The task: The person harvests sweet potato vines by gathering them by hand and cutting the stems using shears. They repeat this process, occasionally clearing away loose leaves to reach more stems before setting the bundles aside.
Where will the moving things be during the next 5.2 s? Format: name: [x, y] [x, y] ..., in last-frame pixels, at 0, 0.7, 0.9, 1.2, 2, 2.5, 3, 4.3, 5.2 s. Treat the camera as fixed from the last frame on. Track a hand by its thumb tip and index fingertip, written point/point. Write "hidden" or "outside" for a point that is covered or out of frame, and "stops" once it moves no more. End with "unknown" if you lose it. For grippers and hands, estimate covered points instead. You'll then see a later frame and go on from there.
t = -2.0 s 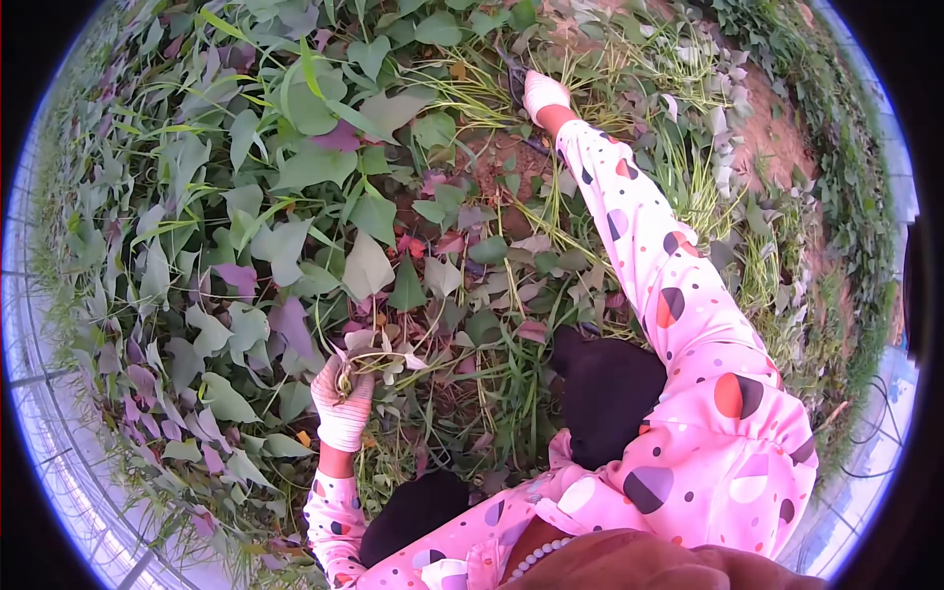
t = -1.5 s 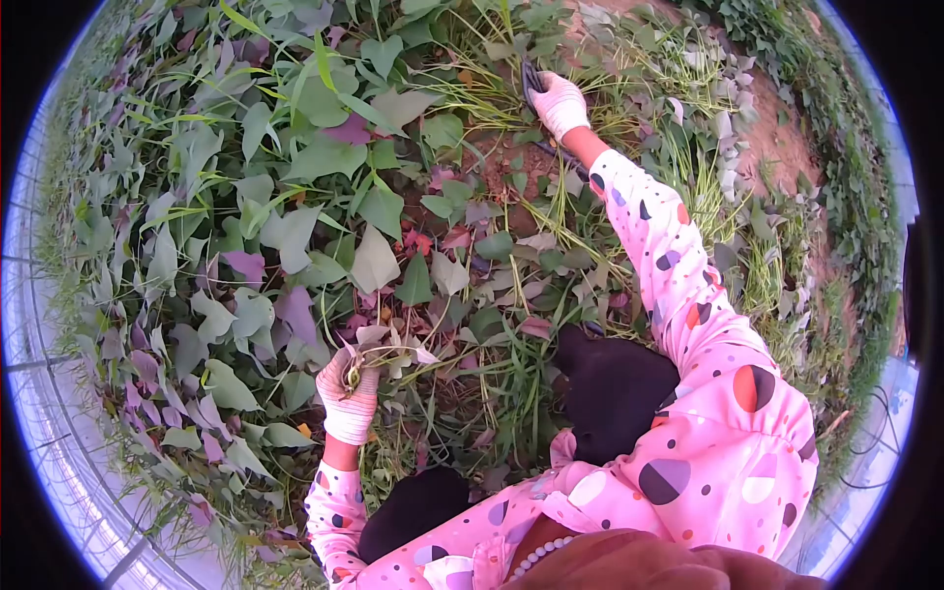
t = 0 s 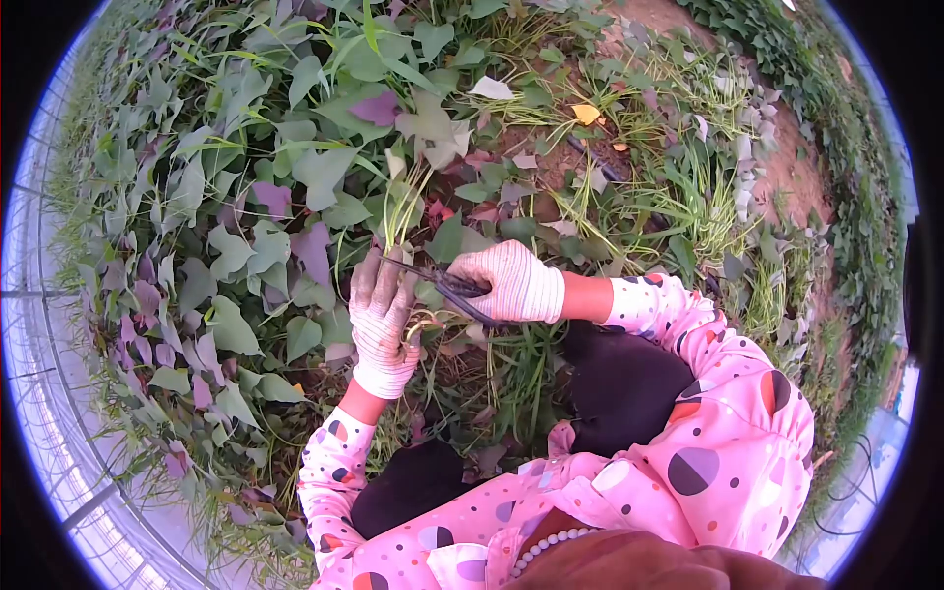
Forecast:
black shears: [447, 283] [485, 206] [427, 233] [419, 249] [403, 284] [393, 243] [279, 384] [260, 328] [279, 349]
bundle of sweet potato vines: [401, 243] [475, 377] [483, 343] [382, 314] [416, 342] [355, 405] [351, 400] [335, 351] [309, 391]
left hand: [425, 309]/[414, 268] [475, 397]/[485, 384] [474, 354]/[473, 334] [335, 279]/[333, 263] [395, 351]/[402, 332] [313, 410]/[305, 402] [318, 408]/[305, 397] [328, 357]/[322, 347] [271, 382]/[261, 365]
right hand: [455, 299]/[459, 280] [481, 216]/[496, 228] [424, 233]/[440, 227] [426, 109]/[436, 111] [403, 289]/[411, 276] [399, 254]/[397, 250] [283, 382]/[283, 366] [249, 337]/[276, 335] [267, 353]/[284, 368]

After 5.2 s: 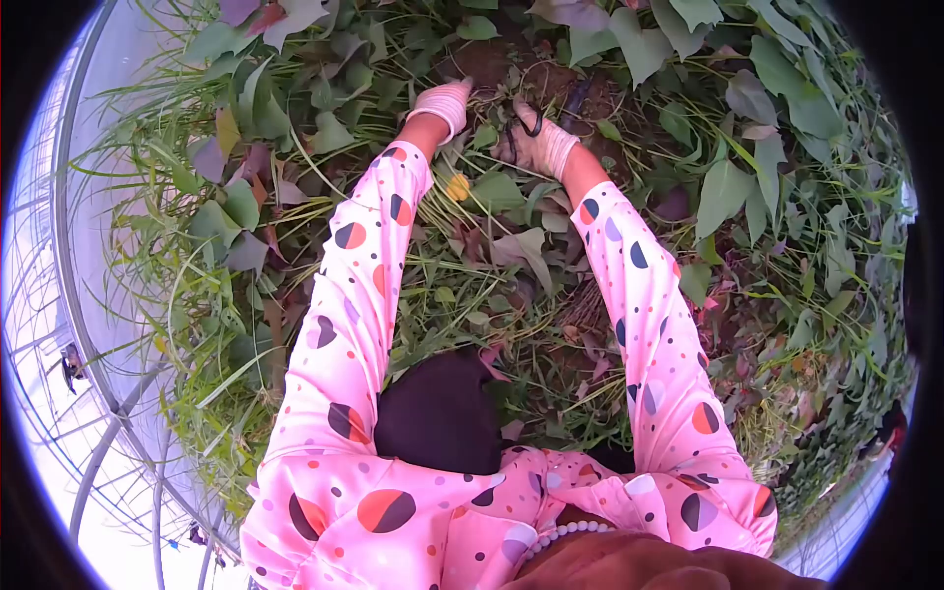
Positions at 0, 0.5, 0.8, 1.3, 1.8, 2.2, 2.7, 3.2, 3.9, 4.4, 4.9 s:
black shears: [519, 121] [526, 148] [516, 147] [587, 193] [570, 145] [572, 160] [564, 146] [597, 136] [559, 162] [609, 169] [586, 104]
bundle of sweet potato vines: [460, 170] [450, 167] [456, 171] [330, 180] [372, 199] [441, 263] [517, 308] [496, 269] [405, 256] [473, 209] [536, 184]
left hand: [453, 109]/[469, 85] [463, 109]/[461, 96] [464, 115]/[461, 102] [274, 150]/[269, 145] [346, 197]/[337, 169] [444, 256]/[448, 243] [532, 318]/[521, 316] [501, 260]/[501, 254] [380, 235]/[384, 235] [474, 191]/[468, 163] [544, 130]/[532, 110]
right hand: [508, 103]/[487, 129] [523, 124]/[510, 171] [510, 123]/[505, 151] [586, 175]/[562, 202] [563, 121]/[549, 149] [563, 136]/[555, 170] [555, 128]/[553, 142] [598, 154]/[610, 144] [541, 149]/[542, 174] [612, 146]/[594, 172] [570, 128]/[569, 115]

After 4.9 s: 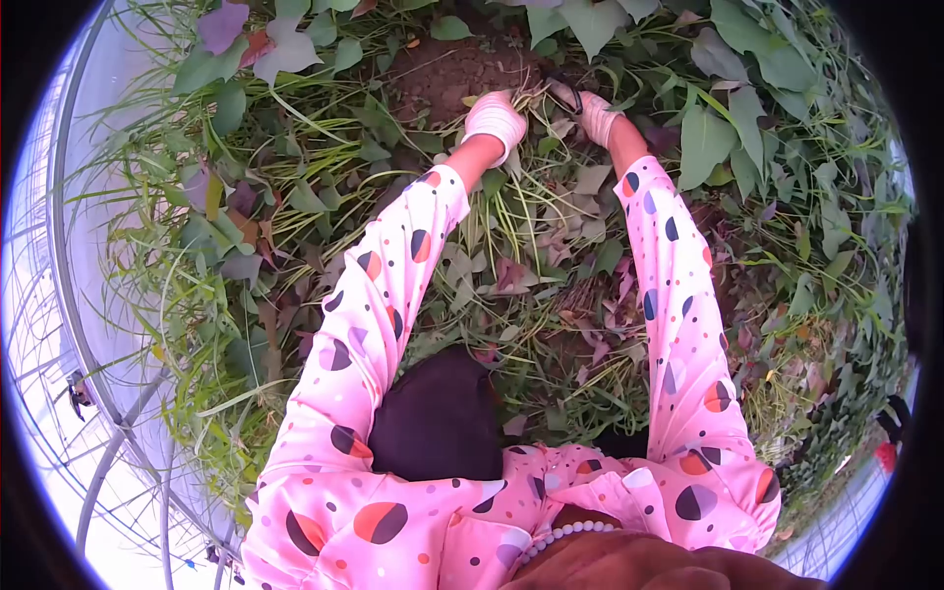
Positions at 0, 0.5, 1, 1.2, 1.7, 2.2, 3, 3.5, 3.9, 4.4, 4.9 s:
black shears: [561, 88] [583, 158] [549, 153] [547, 140] [545, 125] [545, 137] [509, 154] [497, 129] [533, 187] [429, 209] [423, 199]
bundle of sweet potato vines: [516, 170] [396, 255] [477, 243] [485, 196] [500, 193] [476, 224] [452, 214] [467, 195] [489, 291] [383, 248] [387, 258]
left hand: [518, 116]/[506, 98] [382, 250]/[384, 235] [474, 232]/[465, 217] [482, 170]/[472, 153] [490, 157]/[477, 139] [465, 192]/[476, 184] [450, 171]/[439, 146] [457, 148]/[450, 127] [470, 294]/[469, 263] [352, 215]/[347, 189] [359, 219]/[346, 197]
right hand: [546, 113]/[545, 101] [573, 147]/[568, 170] [534, 137]/[538, 175] [531, 123]/[534, 160] [520, 123]/[532, 142] [527, 148]/[523, 146] [487, 130]/[489, 165] [487, 113]/[479, 140] [536, 180]/[525, 209] [416, 205]/[401, 216] [404, 197]/[400, 208]

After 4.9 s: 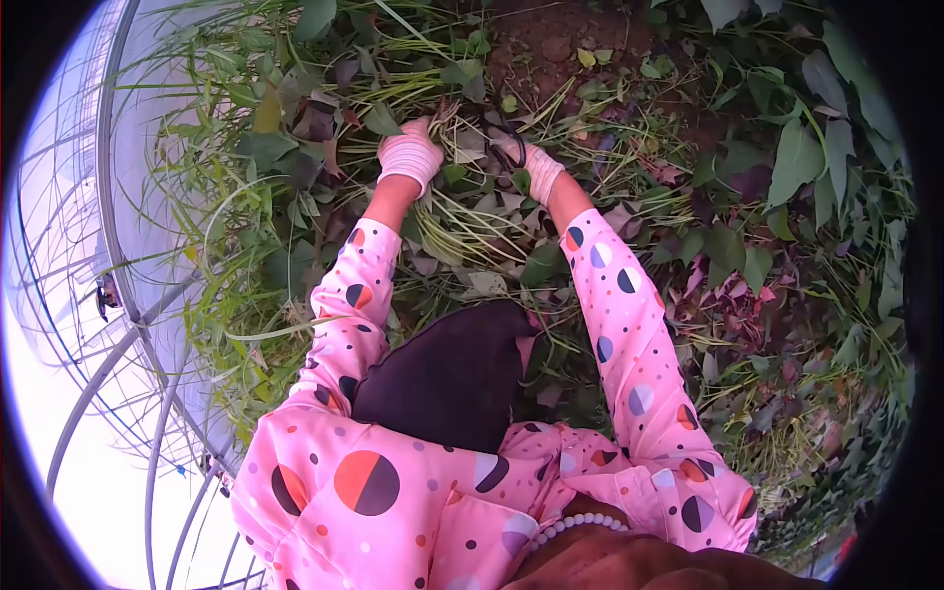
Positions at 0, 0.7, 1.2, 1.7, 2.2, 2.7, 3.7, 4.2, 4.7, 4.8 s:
black shears: [504, 139] [517, 184] [516, 164] [512, 165] [526, 141] [524, 135] [508, 87] [564, 126] [734, 473] [724, 550]
bundle of sweet potato vines: [454, 192] [466, 230] [466, 207] [468, 202] [430, 194] [463, 154] [458, 178] [452, 191] [594, 414] [631, 474]
left hand: [433, 146]/[422, 122] [460, 223]/[446, 204] [444, 177]/[430, 152] [452, 175]/[432, 144] [394, 163]/[394, 144] [448, 113]/[450, 90] [440, 153]/[437, 130] [452, 191]/[444, 171] [614, 398]/[645, 389] [686, 424]/[722, 406]
right hand: [485, 132]/[478, 144] [506, 168]/[502, 203] [504, 155]/[498, 173] [496, 149]/[499, 174] [527, 122]/[502, 134] [516, 117]/[489, 128] [501, 92]/[509, 92] [532, 147]/[536, 136] [682, 482]/[701, 433] [677, 556]/[708, 518]

